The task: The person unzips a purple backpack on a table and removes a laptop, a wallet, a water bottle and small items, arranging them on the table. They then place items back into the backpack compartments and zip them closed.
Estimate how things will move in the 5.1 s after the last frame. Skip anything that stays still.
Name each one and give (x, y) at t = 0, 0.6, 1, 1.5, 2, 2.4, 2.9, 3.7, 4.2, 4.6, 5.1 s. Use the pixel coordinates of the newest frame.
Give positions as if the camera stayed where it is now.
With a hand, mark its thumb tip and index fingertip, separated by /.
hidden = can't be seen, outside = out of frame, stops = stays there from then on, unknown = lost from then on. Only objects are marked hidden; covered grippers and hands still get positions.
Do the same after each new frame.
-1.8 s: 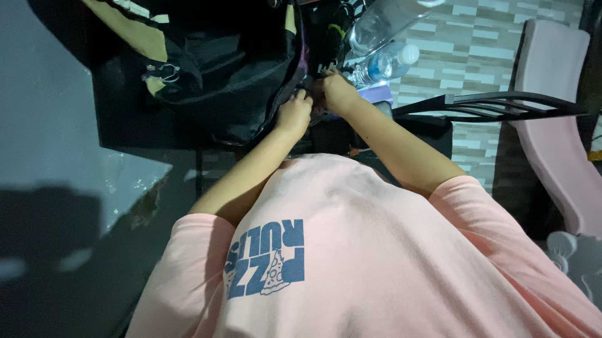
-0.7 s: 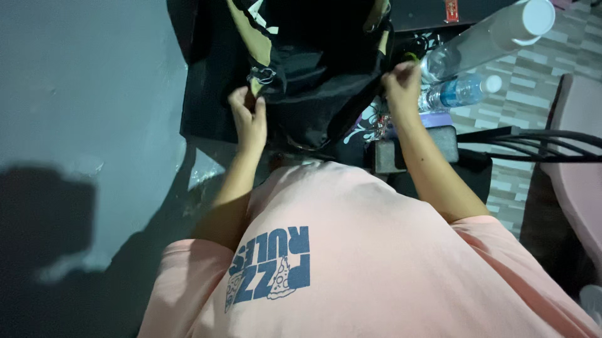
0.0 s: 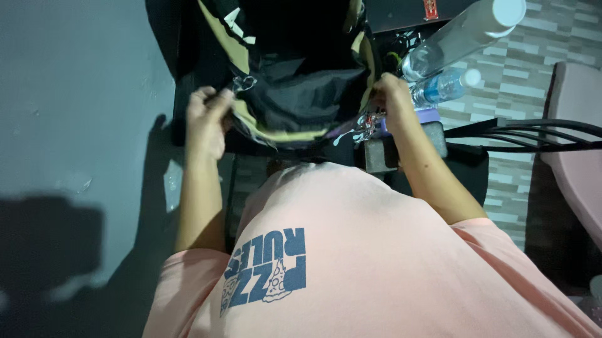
purple galaxy-print backpack: (293, 70) (285, 41) (284, 33) (287, 32) (288, 29) (281, 30) (272, 35) (278, 38) (278, 39) (275, 36) (298, 47)
left hand: (225, 95)/(213, 86) (335, 52)/(341, 29) (343, 47)/(335, 42) (326, 31)/(317, 31) (315, 9)/outside (360, 29)/(359, 25) (358, 10)/(351, 5) (360, 41)/(354, 38) (346, 33)/(347, 20) outside outside
right hand: (381, 78)/(375, 83) (355, 42)/(352, 47) (353, 37)/(358, 24) (358, 34)/(365, 21) (366, 30)/(370, 23) (368, 33)/(374, 21) (352, 45)/(360, 36) outside outside (348, 2)/outside (361, 18)/(368, 1)

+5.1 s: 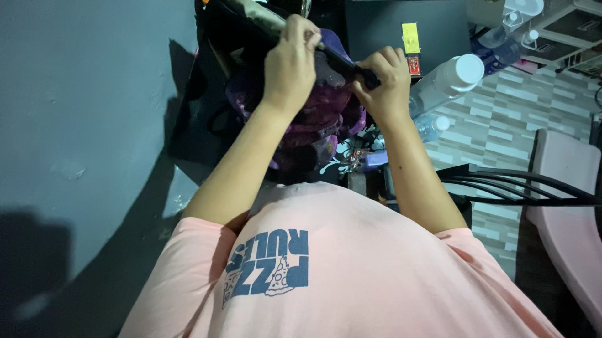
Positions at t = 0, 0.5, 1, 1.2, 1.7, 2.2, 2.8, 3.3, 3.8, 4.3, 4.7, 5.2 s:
purple galaxy-print backpack: (301, 99) (302, 95) (304, 104) (305, 104) (324, 91) (326, 96) (322, 91) (331, 87) (336, 85) (332, 90) stops
left hand: (317, 35)/(308, 31) (237, 17)/(226, 20) (295, 40)/(283, 42) (284, 47)/(282, 44) (266, 103)/(269, 79) (300, 72)/(297, 53) (288, 52)/(277, 41) (263, 109)/(257, 93) (257, 92)/(250, 88) (247, 101)/(235, 77) (266, 99)/(260, 85) (248, 100)/(251, 90)
right hand: (358, 80)/(365, 68) (376, 70)/(384, 64) (317, 81)/(320, 47) (309, 64)/(309, 39) (352, 44)/(349, 37) (367, 51)/(352, 53) (342, 64)/(341, 51) (352, 48)/(349, 41) (294, 93)/(278, 74) (259, 102)/(254, 90) (263, 105)/(261, 91) (296, 67)/(299, 56)

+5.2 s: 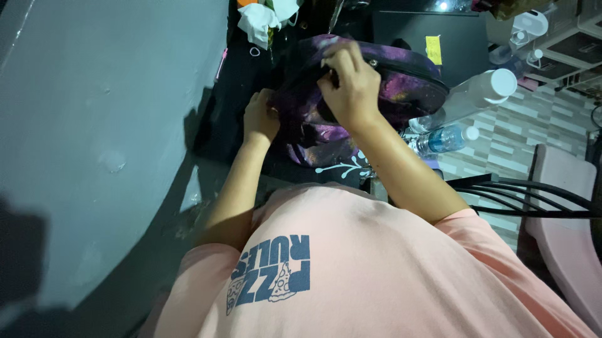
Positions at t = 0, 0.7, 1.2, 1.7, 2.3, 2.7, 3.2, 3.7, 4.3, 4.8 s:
purple galaxy-print backpack: (357, 99) (347, 101) (342, 101) (336, 109) (323, 97) (326, 86) (318, 65) (318, 55) (316, 60) (321, 63)
left hand: (271, 103)/(274, 94) (318, 61)/(319, 55) (298, 58)/(299, 43) (322, 77)/(310, 63) (275, 57)/(278, 55) (311, 104)/(306, 86) (315, 153)/(317, 125) (313, 113)/(313, 97) (307, 55)/(307, 40) (314, 43)/(314, 25)
right hand: (326, 74)/(332, 64) (356, 69)/(364, 66) (406, 75)/(408, 46) (399, 97)/(396, 74) (388, 64)/(390, 58) (361, 99)/(365, 80) (352, 86)/(357, 51) (353, 70)/(354, 53) (310, 12)/(312, 10) (316, 14)/(316, 9)

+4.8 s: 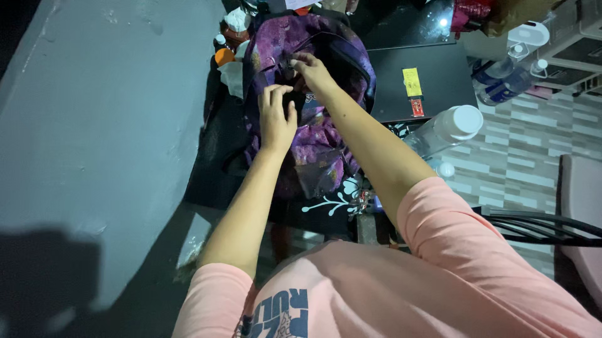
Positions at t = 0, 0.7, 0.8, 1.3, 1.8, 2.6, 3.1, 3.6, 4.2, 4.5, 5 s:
purple galaxy-print backpack: (309, 101) (299, 106) (299, 106) (299, 106) (299, 106) (299, 106) (299, 106) (299, 106) (314, 83) stops
left hand: (292, 104)/(289, 89) (284, 194)/(262, 166) (291, 202)/(270, 174) (331, 223)/(315, 186) (335, 282)/(319, 244) (351, 285)/(331, 246) (325, 279)/(303, 241) (288, 214)/(266, 175) (287, 52)/(287, 26) (277, 21)/(280, 9) (273, 28)/(270, 26)
right hand: (295, 64)/(294, 58) (355, 204)/(351, 181) (363, 212)/(359, 190) (403, 228)/(415, 203) (423, 265)/(444, 243) (434, 275)/(449, 252) (407, 261)/(420, 234) (356, 202)/(366, 174) (323, 150)/(334, 121) (344, 163)/(356, 138) (345, 153)/(353, 126)

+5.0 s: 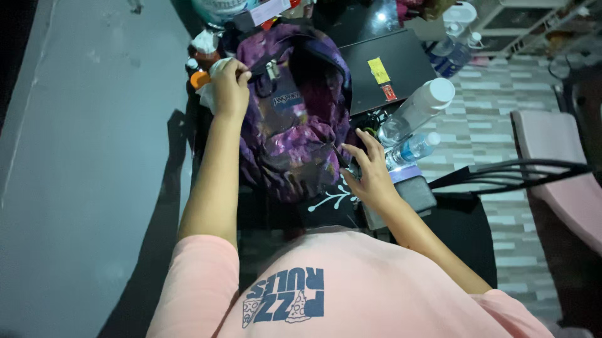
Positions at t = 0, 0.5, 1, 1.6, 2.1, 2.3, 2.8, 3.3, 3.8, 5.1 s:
purple galaxy-print backpack: (293, 113) (305, 175) (297, 201) (295, 204) (298, 205) (295, 211) (295, 217) (298, 218) (300, 209) (274, 185)
left hand: (247, 75)/(244, 74) (261, 133)/(265, 137) (245, 161)/(252, 164) (246, 157)/(250, 158) (281, 176)/(274, 167) (285, 175)/(278, 164) (293, 180)/(288, 164) (294, 184)/(290, 163) (258, 179)/(249, 160) (286, 177)/(282, 180)
right hand: (343, 172)/(344, 147) (340, 154)/(344, 135) (331, 145)/(340, 139) (330, 136)/(332, 134) (330, 137)/(336, 131) (309, 167)/(322, 161) (304, 177)/(312, 176) (310, 171)/(318, 175) (341, 150)/(350, 157) (334, 146)/(342, 153)

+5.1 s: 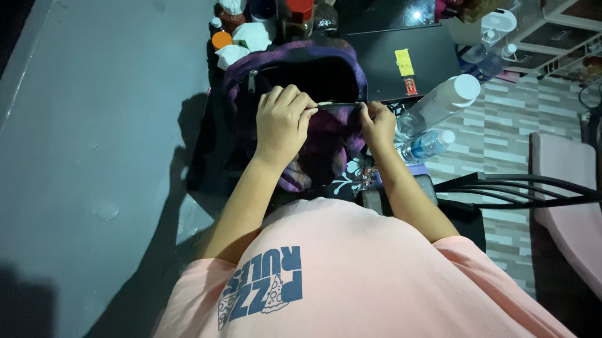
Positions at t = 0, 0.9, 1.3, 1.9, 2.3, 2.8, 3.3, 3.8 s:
purple galaxy-print backpack: (301, 115) (308, 107) (312, 109) (312, 120) (306, 120) (306, 111) (306, 106) (312, 109)
left hand: (315, 107)/(311, 109) (280, 89)/(264, 78) (282, 81)/(274, 81) (302, 96)/(293, 95) (280, 97)/(270, 99) (252, 121)/(250, 126) (245, 133)/(233, 129) (302, 169)/(320, 153)
right hand: (362, 105)/(368, 114) (338, 113)/(342, 103) (332, 118)/(347, 110) (321, 118)/(332, 100) (311, 105)/(318, 97) (318, 96)/(327, 95) (324, 110)/(331, 107) (338, 164)/(338, 156)

